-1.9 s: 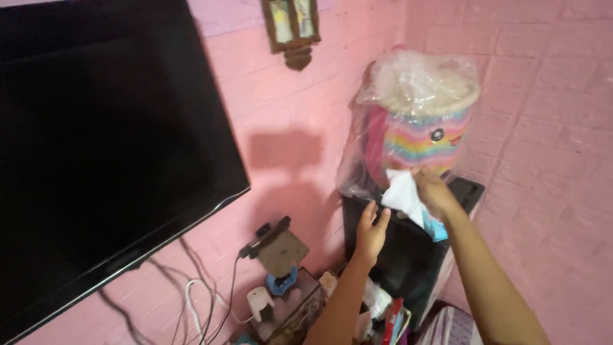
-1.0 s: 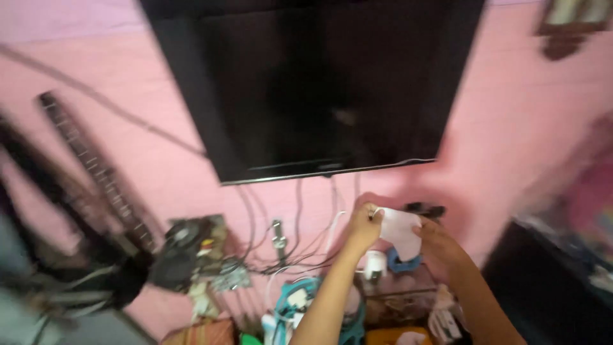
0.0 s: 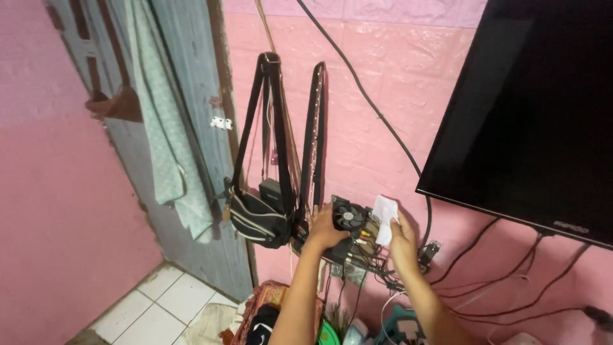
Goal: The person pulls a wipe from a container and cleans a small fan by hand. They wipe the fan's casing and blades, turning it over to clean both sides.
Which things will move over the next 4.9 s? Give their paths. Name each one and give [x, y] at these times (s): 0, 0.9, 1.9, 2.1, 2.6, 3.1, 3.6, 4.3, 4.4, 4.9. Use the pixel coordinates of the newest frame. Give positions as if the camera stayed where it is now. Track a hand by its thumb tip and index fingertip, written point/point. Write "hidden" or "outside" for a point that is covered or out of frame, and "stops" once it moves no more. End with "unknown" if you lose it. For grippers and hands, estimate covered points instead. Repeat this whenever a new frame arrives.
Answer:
white wet wipe: [384, 217] [395, 205] [419, 212] [413, 224] [440, 248] [451, 258] [431, 234] [441, 241] [451, 246] [422, 234]
small black cooling fan: [349, 217] [379, 218] [403, 223] [410, 215] [436, 234] [450, 246] [417, 233] [407, 231] [404, 229] [397, 226]
left hand: [348, 236]/[331, 202] [387, 231]/[380, 195] [411, 241]/[400, 202] [412, 235]/[402, 200] [439, 257]/[428, 217] [447, 270]/[445, 227] [416, 260]/[416, 219] [416, 254]/[399, 210] [412, 250]/[397, 207] [401, 249]/[389, 206]
right hand: [392, 220]/[390, 208] [390, 226]/[389, 209] [419, 236]/[416, 221] [413, 247]/[409, 235] [437, 268]/[438, 261] [446, 277]/[449, 274] [421, 266]/[421, 246] [459, 249]/[459, 240] [469, 249]/[469, 242] [429, 236]/[421, 231]

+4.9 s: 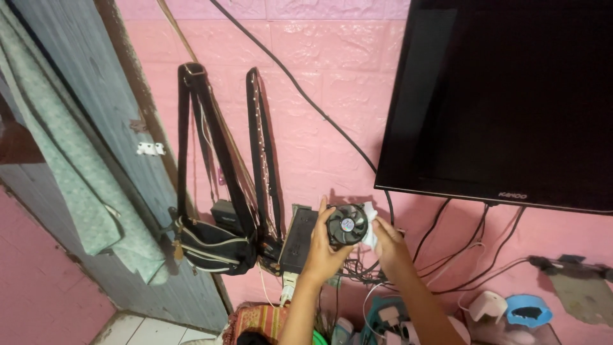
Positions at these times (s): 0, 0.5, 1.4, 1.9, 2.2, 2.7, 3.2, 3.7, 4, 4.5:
white wet wipe: [370, 223] [344, 228] [331, 230] [319, 215] [319, 211] [320, 216] [342, 223] [354, 225] [355, 225] [365, 216]
small black cooling fan: [347, 225] [328, 222] [322, 230] [326, 244] [328, 242] [328, 239] [339, 238] [345, 234] [347, 236] [359, 230]
left hand: [355, 247]/[335, 207] [311, 216]/[325, 208] [307, 222]/[324, 216] [310, 221]/[324, 215] [311, 219]/[326, 211] [316, 218]/[325, 207] [326, 217]/[330, 206] [335, 219]/[339, 207] [339, 220]/[338, 209] [347, 214]/[350, 202]
right hand: [377, 224]/[368, 220] [339, 244]/[346, 225] [347, 243]/[331, 234] [333, 231]/[318, 225] [336, 232]/[322, 222] [331, 220]/[318, 211] [352, 217]/[338, 207] [363, 215]/[350, 204] [366, 217]/[351, 205] [362, 241]/[368, 210]

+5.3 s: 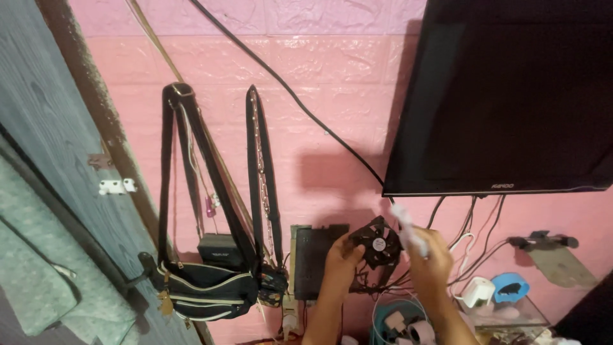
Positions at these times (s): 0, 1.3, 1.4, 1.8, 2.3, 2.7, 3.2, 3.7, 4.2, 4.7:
white wet wipe: [408, 230] [391, 231] [392, 231] [392, 229] [398, 240] [402, 234] [395, 234] [394, 239] [401, 240] [396, 232]
left hand: [361, 246]/[354, 233] [364, 240]/[356, 228] [367, 240]/[358, 228] [363, 237]/[355, 226] [366, 240]/[360, 229] [362, 242]/[357, 230] [366, 238]/[360, 227] [373, 240]/[366, 227] [374, 239]/[367, 223] [367, 236]/[358, 219]
right hand: [407, 235]/[407, 228] [396, 252]/[388, 235] [398, 247]/[390, 231] [398, 248]/[389, 228] [405, 246]/[395, 233] [415, 226]/[406, 228] [399, 251]/[391, 235] [399, 254]/[390, 239] [411, 247]/[401, 237] [404, 255]/[395, 236]

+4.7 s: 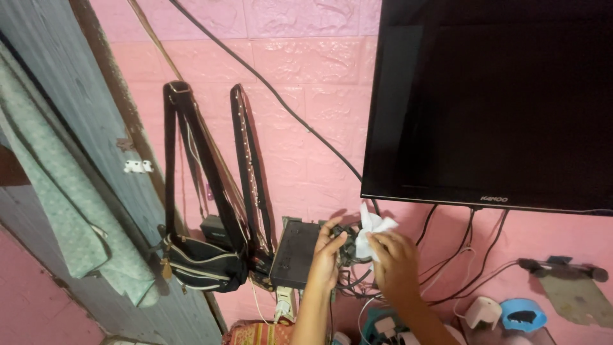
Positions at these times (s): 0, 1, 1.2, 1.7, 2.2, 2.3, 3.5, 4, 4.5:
white wet wipe: [372, 233] [350, 231] [376, 234] [367, 244] [370, 237] [366, 237] [361, 240] [365, 246] [367, 242]
small black cooling fan: [351, 245] [337, 240] [345, 233] [348, 239] [347, 236] [345, 237] [348, 240] stops
left hand: [346, 236]/[342, 218] [332, 229]/[328, 218] [327, 229]/[324, 219] [341, 232]/[333, 216] [336, 231]/[330, 218] [337, 231]/[330, 217] [343, 234]/[336, 220] [349, 236]/[342, 221] [347, 235]/[341, 221]
right hand: [379, 257]/[370, 237] [368, 247]/[351, 236] [390, 242]/[381, 224] [361, 256]/[363, 246] [373, 250]/[368, 234] [365, 258]/[359, 243] [359, 249]/[364, 244] [363, 255]/[372, 253] [366, 252]/[372, 250]

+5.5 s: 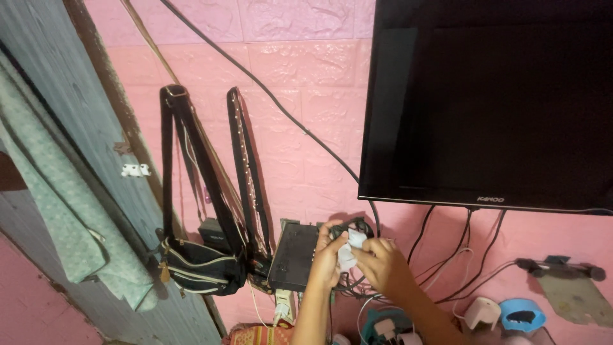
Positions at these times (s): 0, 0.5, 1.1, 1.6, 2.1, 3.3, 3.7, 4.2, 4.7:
white wet wipe: [351, 249] [353, 254] [362, 232] [359, 233] [345, 236] [347, 240] [390, 237] [357, 232] [362, 237]
right hand: [357, 262]/[351, 251] [365, 262]/[361, 255] [360, 240]/[367, 236] [362, 241]/[362, 235] [350, 251]/[351, 242] [353, 251]/[348, 245] [402, 231]/[395, 234] [371, 245]/[365, 236] [370, 256]/[363, 251]

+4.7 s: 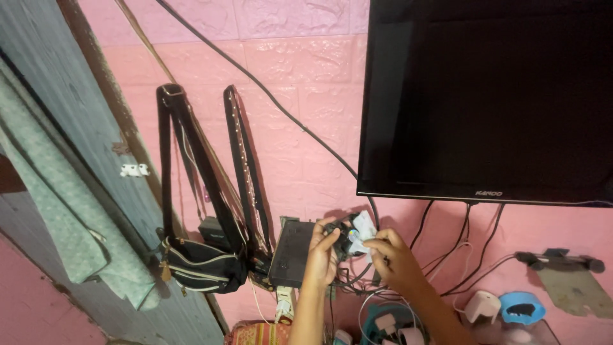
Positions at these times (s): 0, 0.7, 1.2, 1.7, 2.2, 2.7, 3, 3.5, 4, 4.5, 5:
white wet wipe: [363, 233] [372, 241] [373, 244] [370, 241] [379, 224] [368, 226] [369, 230] [363, 232] [365, 234] [381, 222] [366, 224]
left hand: [337, 230]/[334, 218] [347, 232]/[341, 219] [351, 236]/[345, 222] [342, 233]/[338, 220] [339, 235]/[334, 218] [362, 249]/[352, 218] [361, 250]/[350, 219] [362, 253]/[353, 222] [363, 254]/[343, 209] [367, 256]/[341, 206] [360, 257]/[342, 208]
right hand: [372, 252]/[364, 247] [371, 239]/[378, 236] [373, 246]/[374, 239] [372, 241]/[368, 241] [381, 221]/[377, 219] [375, 237]/[366, 220] [382, 242]/[367, 226] [376, 248]/[360, 238] [372, 238]/[360, 225] [394, 226]/[385, 214] [375, 238]/[369, 221]

